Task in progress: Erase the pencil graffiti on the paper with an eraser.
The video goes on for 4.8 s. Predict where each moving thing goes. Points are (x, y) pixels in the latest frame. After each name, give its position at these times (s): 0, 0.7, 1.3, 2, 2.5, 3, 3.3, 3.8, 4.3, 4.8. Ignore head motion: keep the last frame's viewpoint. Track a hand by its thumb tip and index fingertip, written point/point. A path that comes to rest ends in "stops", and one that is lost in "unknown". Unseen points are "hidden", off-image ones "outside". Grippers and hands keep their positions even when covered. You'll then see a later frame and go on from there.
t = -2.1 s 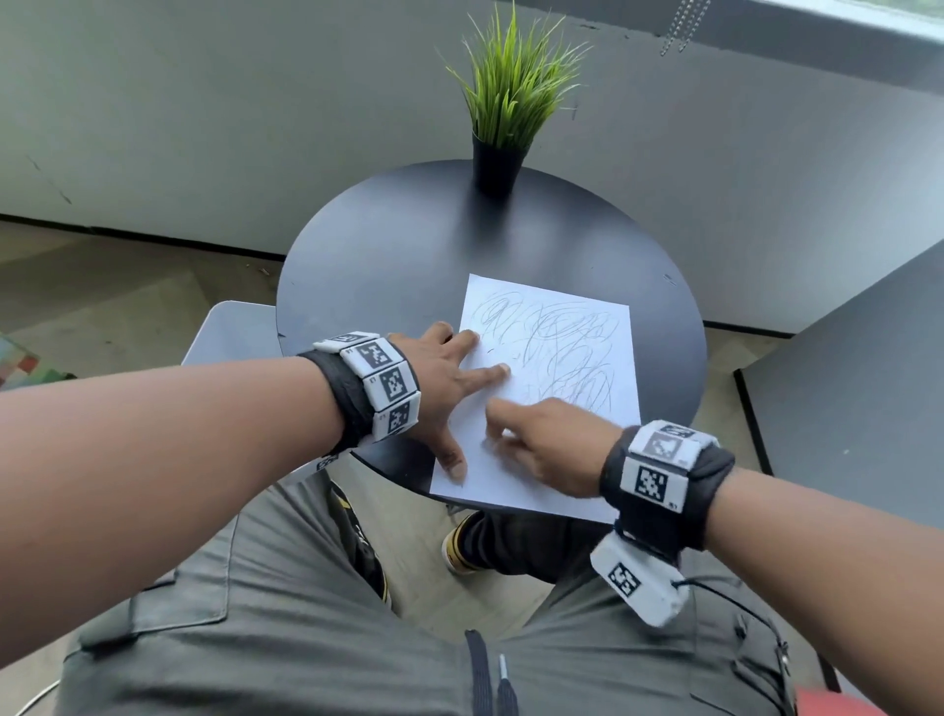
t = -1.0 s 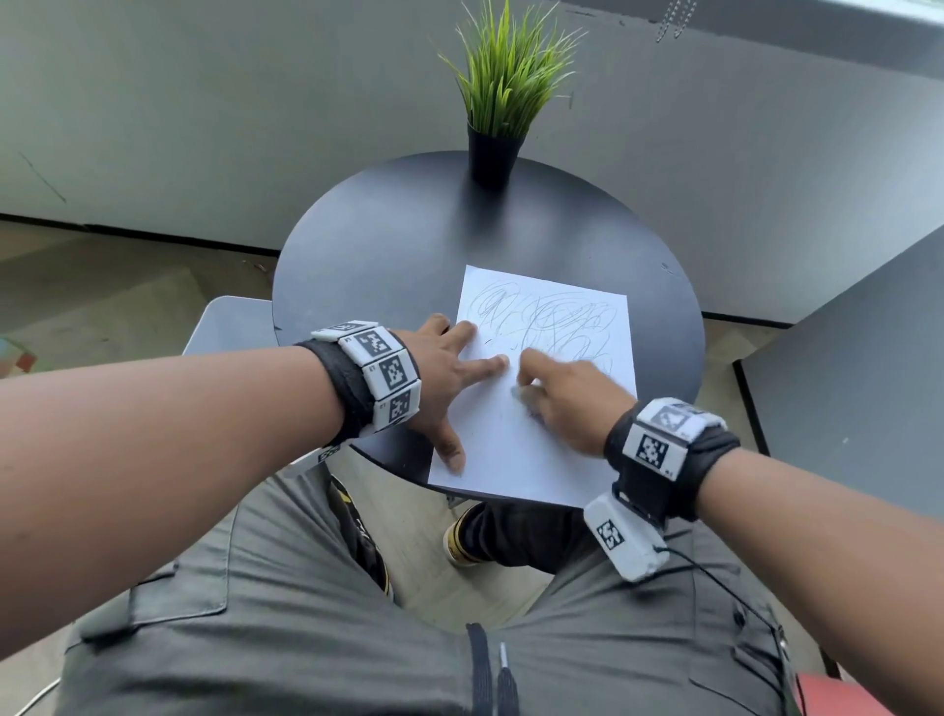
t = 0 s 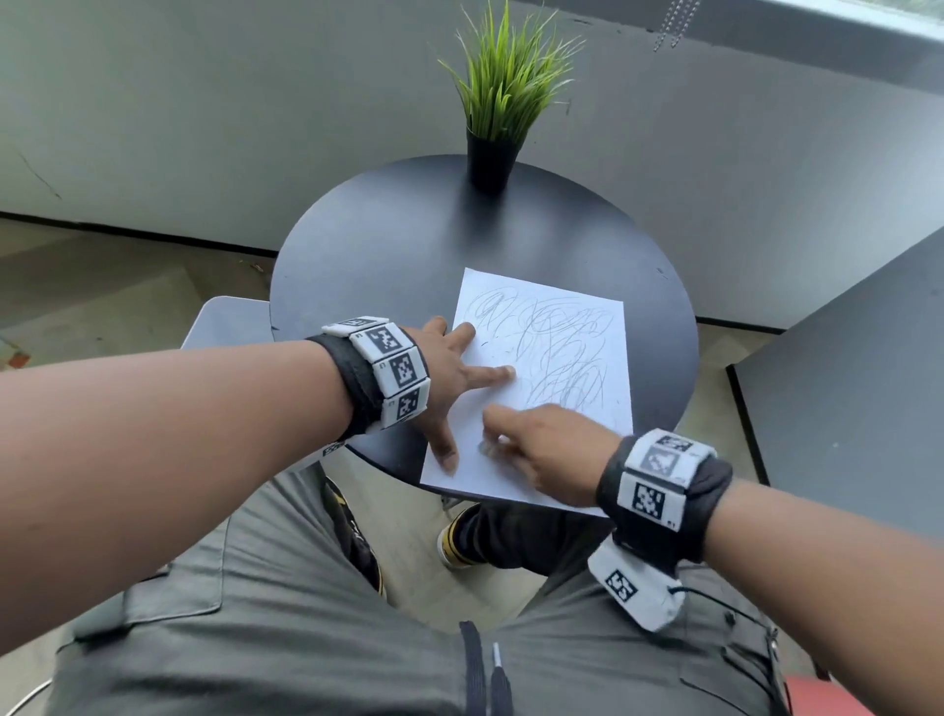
small white eraser: (487, 446) (524, 390) (513, 390) (500, 391) (501, 413) (500, 432) (500, 431) (542, 386) (534, 388) (524, 390)
left hand: (460, 474)/(515, 366) (480, 477)/(518, 364) (472, 473)/(514, 362) (467, 476)/(510, 365) (468, 474)/(512, 360) (468, 475)/(518, 365) (467, 476)/(520, 370) (503, 478)/(515, 379) (484, 476)/(506, 364) (480, 473)/(505, 361)
right hand: (493, 444)/(500, 440) (523, 385)/(534, 384) (509, 407)/(521, 403) (498, 394)/(509, 389) (504, 411)/(516, 408) (499, 428)/(512, 421) (501, 424)/(516, 422) (546, 386)/(560, 384) (508, 452)/(500, 442) (524, 385)/(536, 385)

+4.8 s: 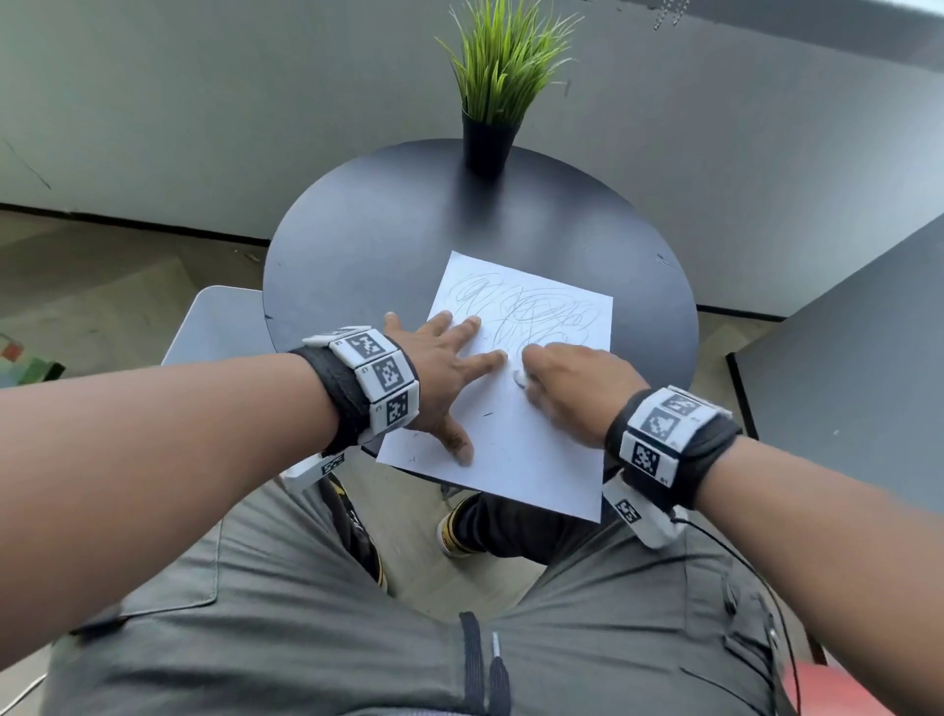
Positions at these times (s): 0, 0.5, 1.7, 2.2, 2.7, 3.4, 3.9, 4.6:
left hand: (476, 462)/(501, 349) (474, 462)/(501, 349) (486, 462)/(507, 354) (479, 471)/(505, 352) (476, 471)/(506, 352) (476, 475)/(513, 357) (476, 474)/(519, 358) (478, 474)/(523, 363)
right hand: (521, 373)/(533, 373) (510, 454)/(492, 439) (539, 366)/(557, 369) (524, 402)/(521, 389) (523, 383)/(536, 383) (538, 382)/(539, 377) (513, 428)/(509, 416) (540, 390)/(548, 386)

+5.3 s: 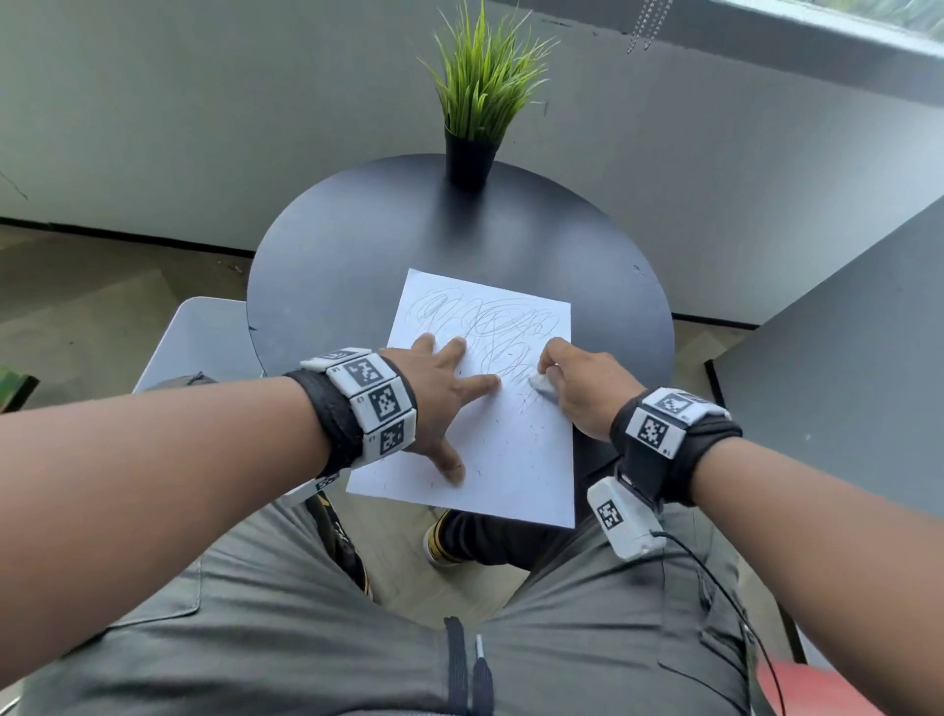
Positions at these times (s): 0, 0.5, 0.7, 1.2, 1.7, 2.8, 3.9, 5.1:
small white eraser: (538, 382) (495, 427) (520, 384) (489, 430) (519, 399) (496, 436) hidden hidden
right hand: (545, 370)/(549, 376) (494, 422)/(508, 418) (522, 381)/(537, 381) (496, 426)/(506, 423) (522, 396)/(535, 395) (500, 433)/(511, 430) (534, 382)/(544, 375) (544, 398)/(553, 389)

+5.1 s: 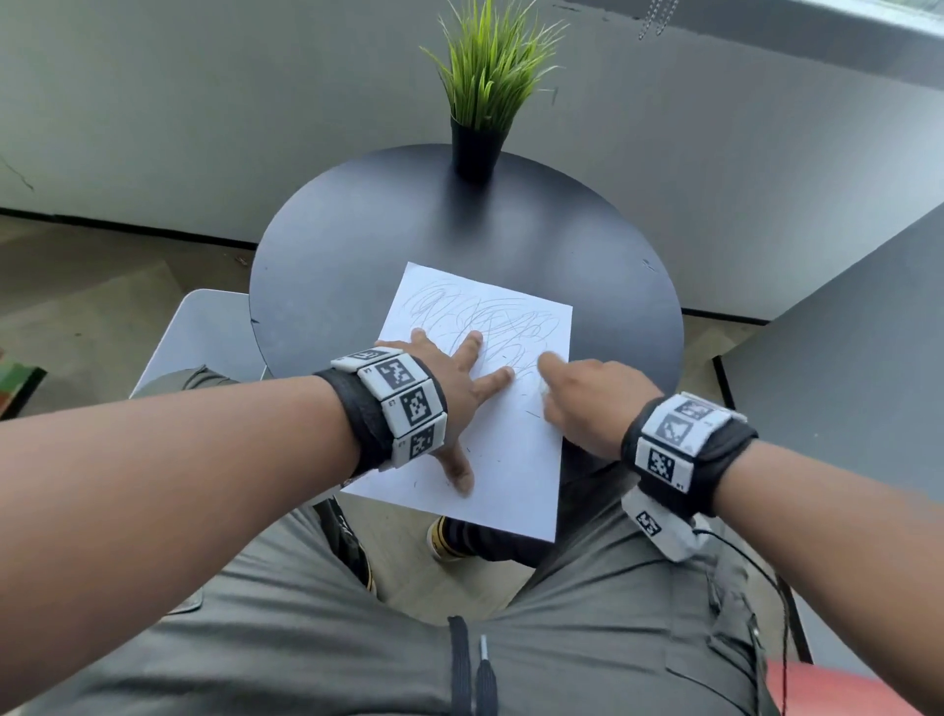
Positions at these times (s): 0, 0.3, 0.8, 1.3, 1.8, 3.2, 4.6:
white paper sheet with pencil scribbles: (470, 394) (470, 394) (465, 398) (465, 400) (465, 400) (465, 400) (483, 415)
left hand: (474, 494)/(514, 363) (471, 492)/(514, 365) (485, 489)/(516, 366) (481, 486)/(514, 364) (483, 484)/(515, 363) (484, 487)/(512, 363) (464, 466)/(494, 346)
right hand: (550, 394)/(560, 385) (556, 383)/(568, 371) (533, 405)/(537, 386) (497, 442)/(500, 424) (530, 385)/(542, 378) (525, 455)/(508, 434) (497, 434)/(491, 424)

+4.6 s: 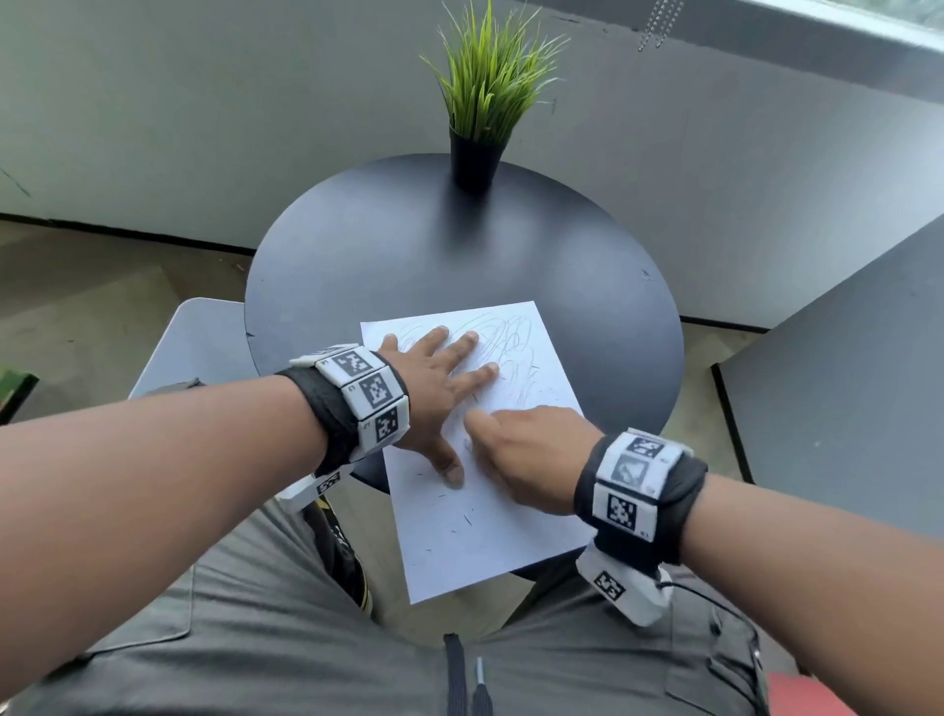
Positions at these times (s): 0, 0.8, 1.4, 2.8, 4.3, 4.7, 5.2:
small white eraser: hidden hidden hidden (510, 391) (491, 387) (462, 420) (486, 393)
left hand: (461, 484)/(492, 360) (463, 484)/(491, 361) (464, 485)/(490, 360) (463, 483)/(492, 359) (452, 493)/(469, 364) (453, 495)/(459, 357) (453, 492)/(462, 358)
right hand: (494, 451)/(488, 440) (532, 399)/(540, 394) (523, 398)/(528, 392) (509, 391)/(522, 390) (491, 383)/(503, 384) (462, 419)/(470, 413) (483, 391)/(491, 389)

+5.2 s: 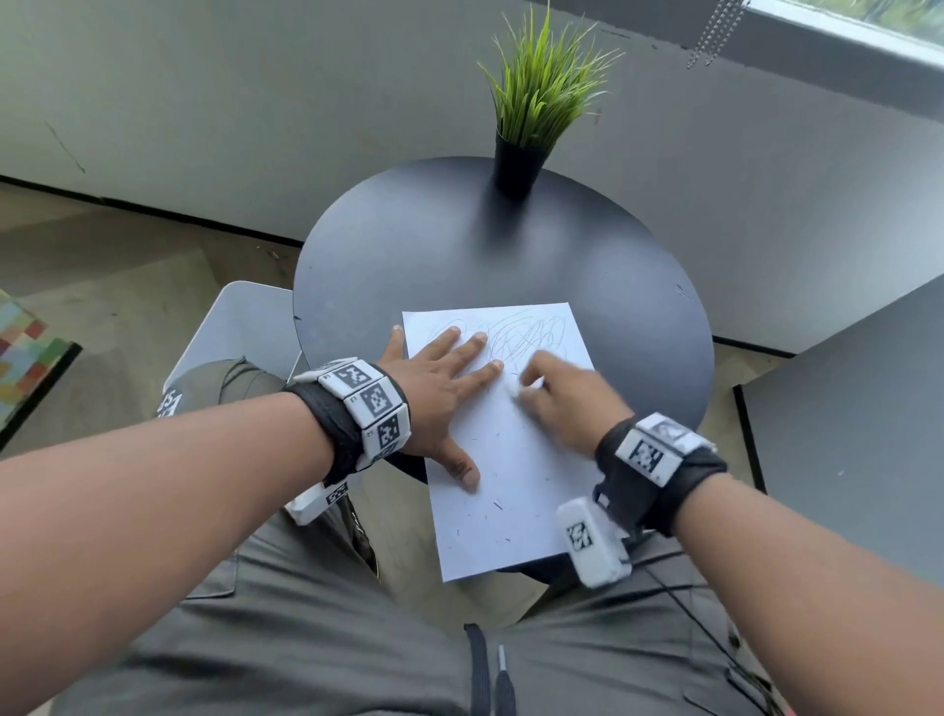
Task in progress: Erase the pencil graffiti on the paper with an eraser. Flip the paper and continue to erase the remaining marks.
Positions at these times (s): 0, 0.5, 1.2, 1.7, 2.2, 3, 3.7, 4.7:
white paper sheet with pencil scribbles: (512, 425) (512, 425) (567, 239) (556, 215) (534, 357) (539, 375) stops
small white eraser: (518, 391) (553, 387) (646, 291) (611, 311) (603, 370) (485, 363) hidden hidden
left hand: (482, 484)/(496, 356) (454, 387)/(423, 321) (455, 213)/(458, 189) (438, 247)/(439, 224) (452, 364)/(455, 270) (447, 457)/(462, 334) (462, 452)/(471, 331) (456, 453)/(472, 332)
right hand: (515, 390)/(523, 388) (547, 383)/(563, 397) (639, 280)/(647, 287) (609, 303)/(617, 306) (597, 366)/(610, 378) (482, 360)/(497, 359) (465, 401)/(470, 394) (460, 417)/(466, 413)

